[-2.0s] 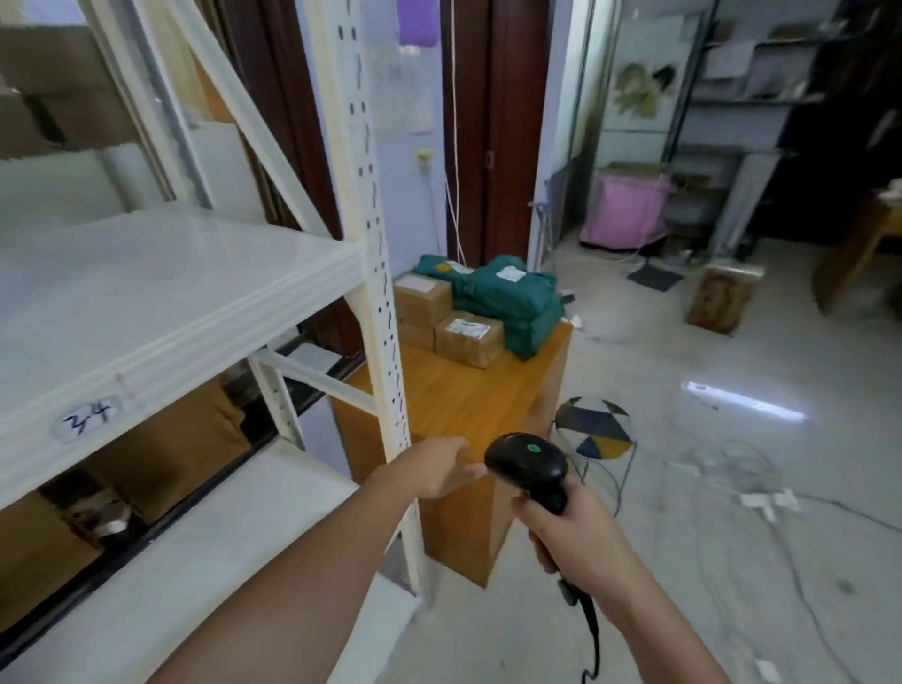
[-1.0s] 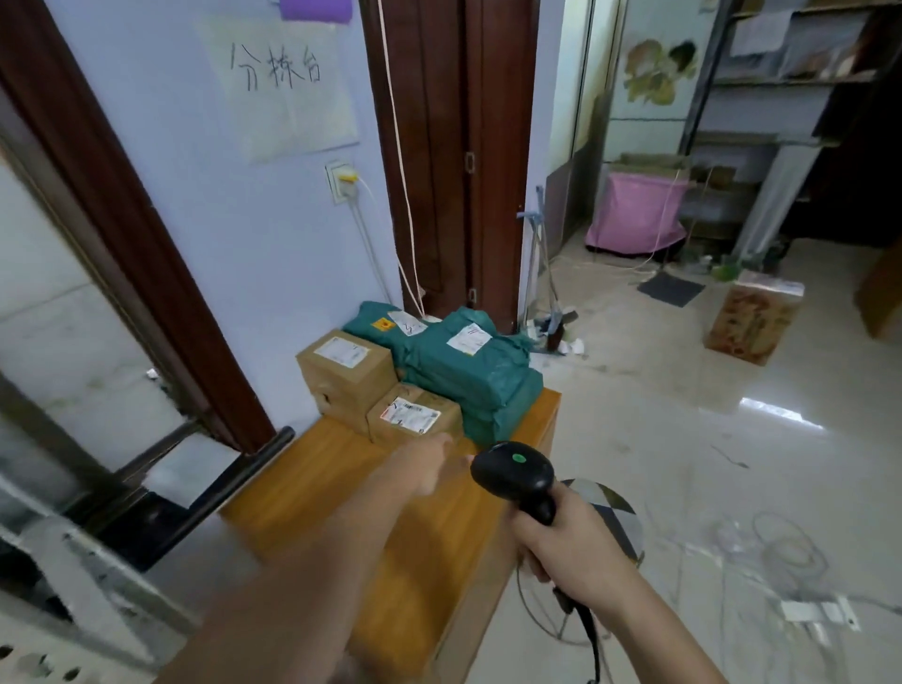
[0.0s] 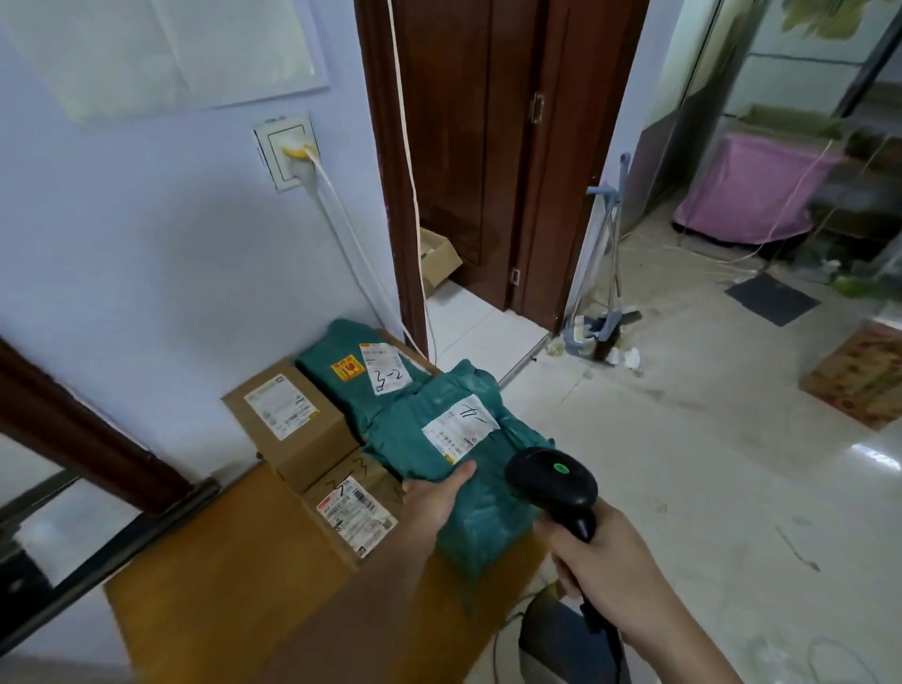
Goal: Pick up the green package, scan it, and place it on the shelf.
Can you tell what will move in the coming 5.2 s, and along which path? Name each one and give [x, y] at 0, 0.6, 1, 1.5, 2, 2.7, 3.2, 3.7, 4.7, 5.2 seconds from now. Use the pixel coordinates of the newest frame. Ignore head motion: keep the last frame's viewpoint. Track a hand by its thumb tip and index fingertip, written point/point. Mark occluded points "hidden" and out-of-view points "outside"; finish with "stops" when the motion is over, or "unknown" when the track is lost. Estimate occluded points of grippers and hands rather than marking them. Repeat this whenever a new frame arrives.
black barcode scanner: [555, 488] [544, 455] [535, 469] [513, 482] [483, 494] [493, 472] [486, 476] [471, 511] hidden hidden
green plastic mailer package: [455, 444] [453, 443] [442, 472] [437, 464] [426, 471] [428, 477] [426, 477] [404, 505] hidden hidden
left hand: [477, 457]/[423, 482] [471, 464]/[417, 487] [437, 481]/[395, 459] [408, 467]/[353, 461] [403, 490]/[414, 531] [420, 489]/[394, 498] [412, 496]/[397, 496] [377, 524]/[373, 521] unknown
right hand: [542, 529]/[552, 534] [543, 494]/[554, 499] [534, 509]/[543, 507] [513, 522]/[528, 526] [481, 535]/[495, 536] [490, 507]/[502, 512] [481, 514]/[491, 515] [469, 555]/[482, 562] unknown

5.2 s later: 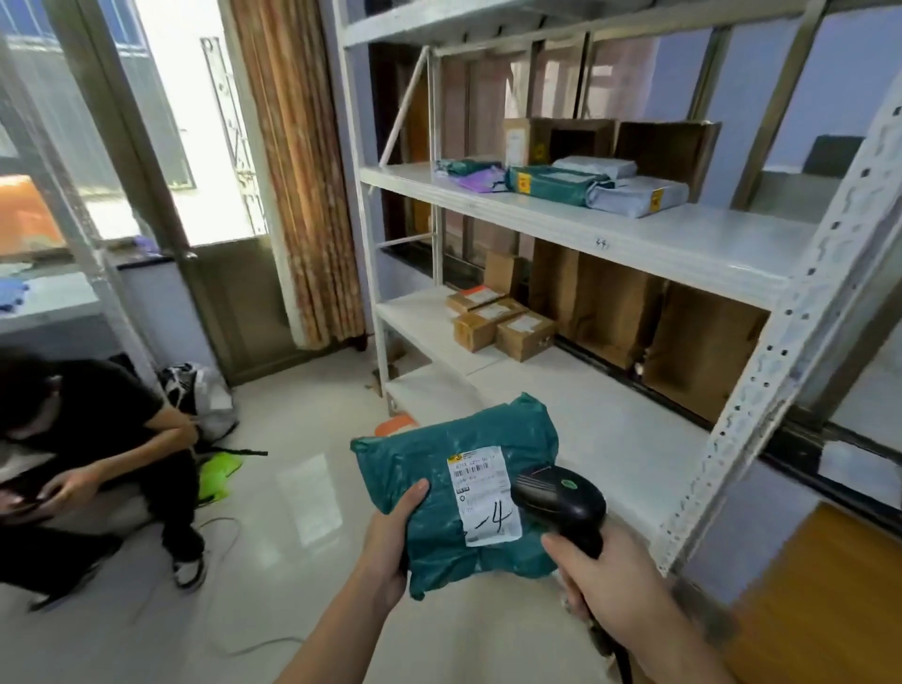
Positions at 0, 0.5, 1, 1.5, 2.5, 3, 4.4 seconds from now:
black barcode scanner: [564, 503] [497, 392] [443, 336] [458, 312] [521, 313] [538, 325] [538, 338]
green plastic mailer package: [459, 489] [432, 410] [407, 358] [433, 330] [512, 351] [531, 363] [553, 360]
left hand: [435, 489]/[434, 490] [412, 403]/[413, 411] [391, 350]/[393, 362] [422, 323]/[424, 331] [508, 333]/[503, 351] [527, 344]/[515, 359] [535, 359]/[529, 366]
right hand: [548, 545]/[563, 565] [485, 417]/[493, 425] [432, 352]/[435, 356] [447, 324]/[449, 328] [508, 319]/[507, 322] [527, 330]/[527, 332] [526, 343]/[527, 346]

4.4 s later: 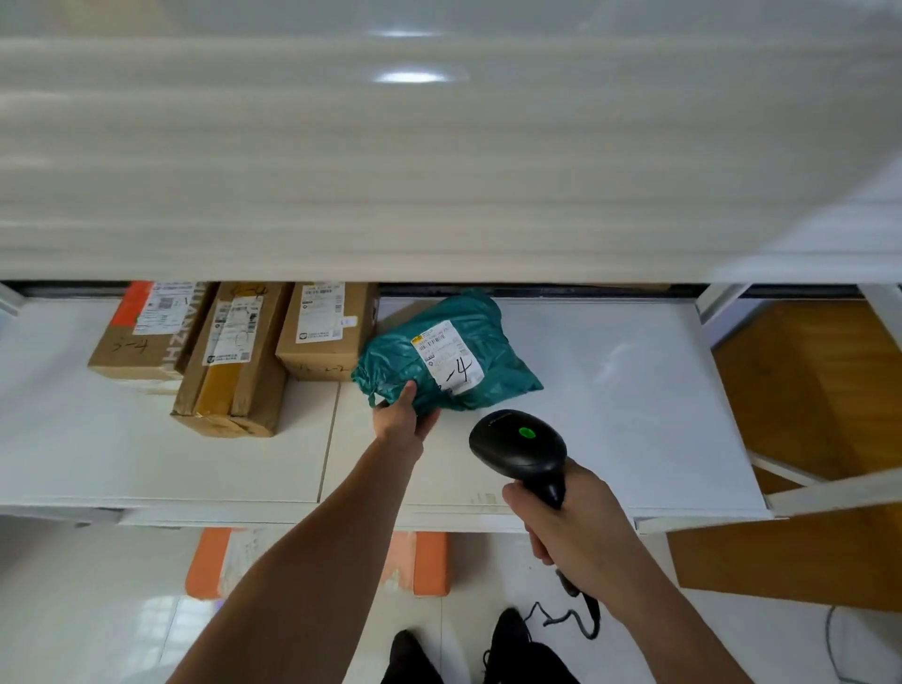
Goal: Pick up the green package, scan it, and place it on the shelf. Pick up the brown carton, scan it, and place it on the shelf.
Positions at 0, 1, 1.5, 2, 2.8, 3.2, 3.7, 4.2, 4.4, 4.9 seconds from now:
black barcode scanner: [523, 451] [532, 431] [553, 446] [560, 458] hidden hidden hidden outside outside outside
green plastic mailer package: [445, 358] [446, 367] [435, 315] [441, 309] stops
left hand: [419, 382]/[407, 390] [441, 380]/[463, 389] [421, 323]/[437, 320] [493, 374]/[470, 379] outside outside outside outside outside outside
right hand: [512, 489]/[525, 500] [521, 468]/[538, 483] [538, 480]/[552, 492] [540, 504]/[555, 526] unknown

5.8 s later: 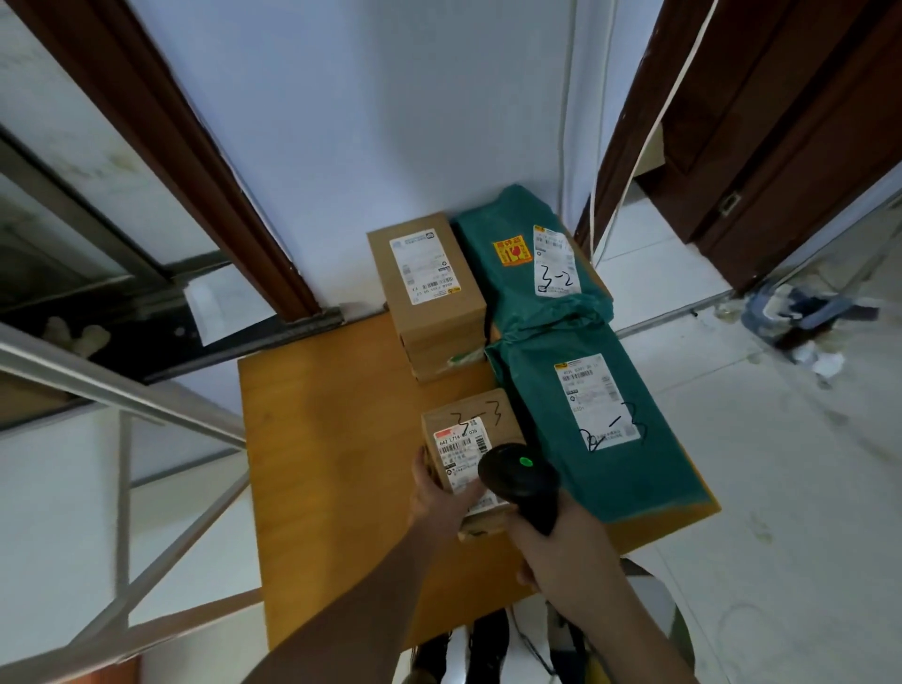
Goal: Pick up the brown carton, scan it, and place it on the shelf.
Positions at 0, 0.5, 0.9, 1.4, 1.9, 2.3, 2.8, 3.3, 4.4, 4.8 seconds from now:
black barcode scanner: [523, 479] [502, 499] [510, 530] [455, 588] outside hidden hidden hidden outside outside
small brown carton marked 3-3: [474, 454] [474, 454] [478, 471] [406, 492] outside outside hidden hidden outside outside
left hand: [494, 477]/[423, 444] [500, 497]/[426, 462] [505, 534]/[422, 481] [435, 554]/[351, 504] outside outside unknown
right hand: [506, 520]/[513, 515] [487, 542]/[502, 557] [495, 577]/[507, 581] [441, 645]/[447, 641] outside unknown

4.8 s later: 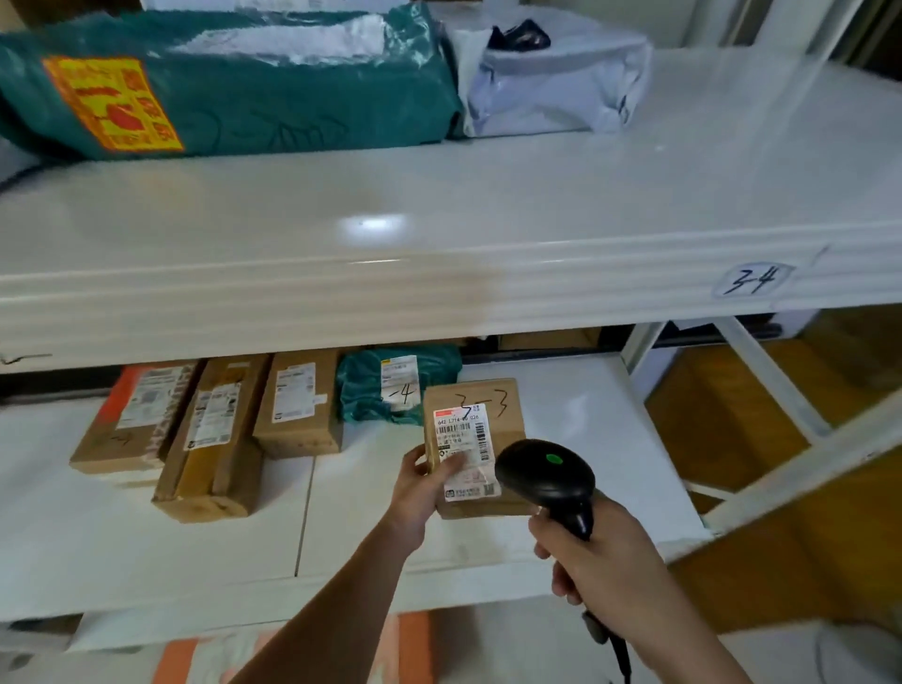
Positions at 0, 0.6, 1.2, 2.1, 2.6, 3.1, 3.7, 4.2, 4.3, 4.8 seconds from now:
black barcode scanner: [548, 479] [595, 459] [600, 454] [610, 449] [829, 521] outside outside outside outside outside
small brown carton marked 3-3: [475, 446] [511, 457] [508, 451] [494, 387] stops
left hand: [474, 459]/[439, 450] [512, 456]/[479, 452] [504, 466]/[472, 497] [499, 414]/[488, 425] [684, 473]/[667, 438] outside outside outside outside outside/[867, 325]
right hand: [538, 523]/[544, 529] [589, 496]/[590, 493] [595, 490]/[599, 492] [601, 481]/[603, 480] [795, 558]/[799, 562] outside outside outside outside outside

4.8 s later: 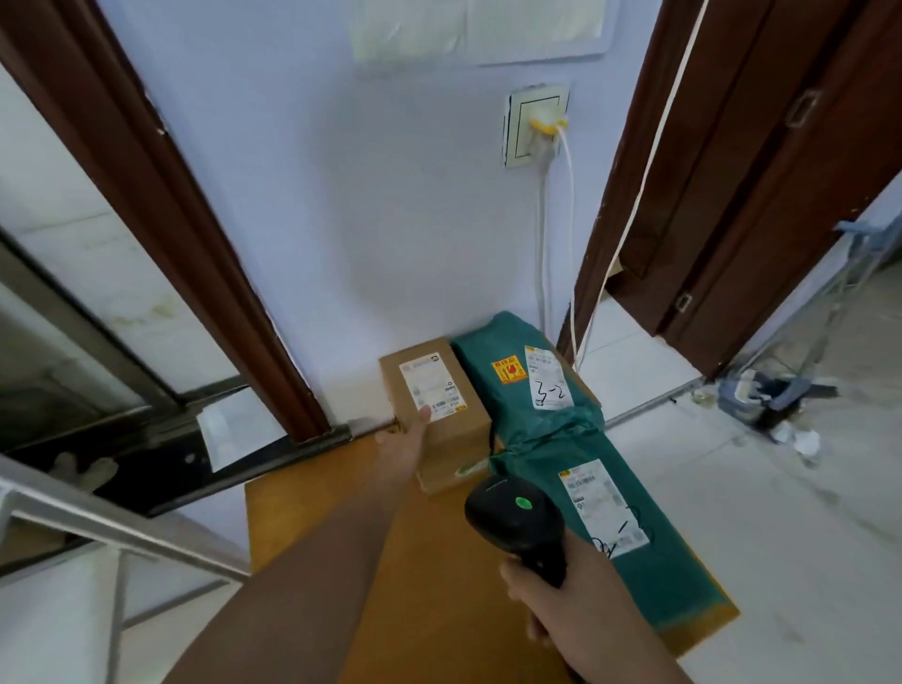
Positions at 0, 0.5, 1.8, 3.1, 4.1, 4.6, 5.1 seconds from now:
black barcode scanner: [519, 523] [516, 494] [454, 578] outside hidden hidden hidden
plain brown carton with white label: [435, 399] [439, 409] [424, 446] outside hidden hidden hidden
left hand: [431, 395]/[385, 431] [435, 427]/[400, 444] [410, 533]/[386, 488] outside unknown
right hand: [502, 570]/[513, 566] [503, 533]/[515, 539] [434, 628]/[441, 646] outside unknown

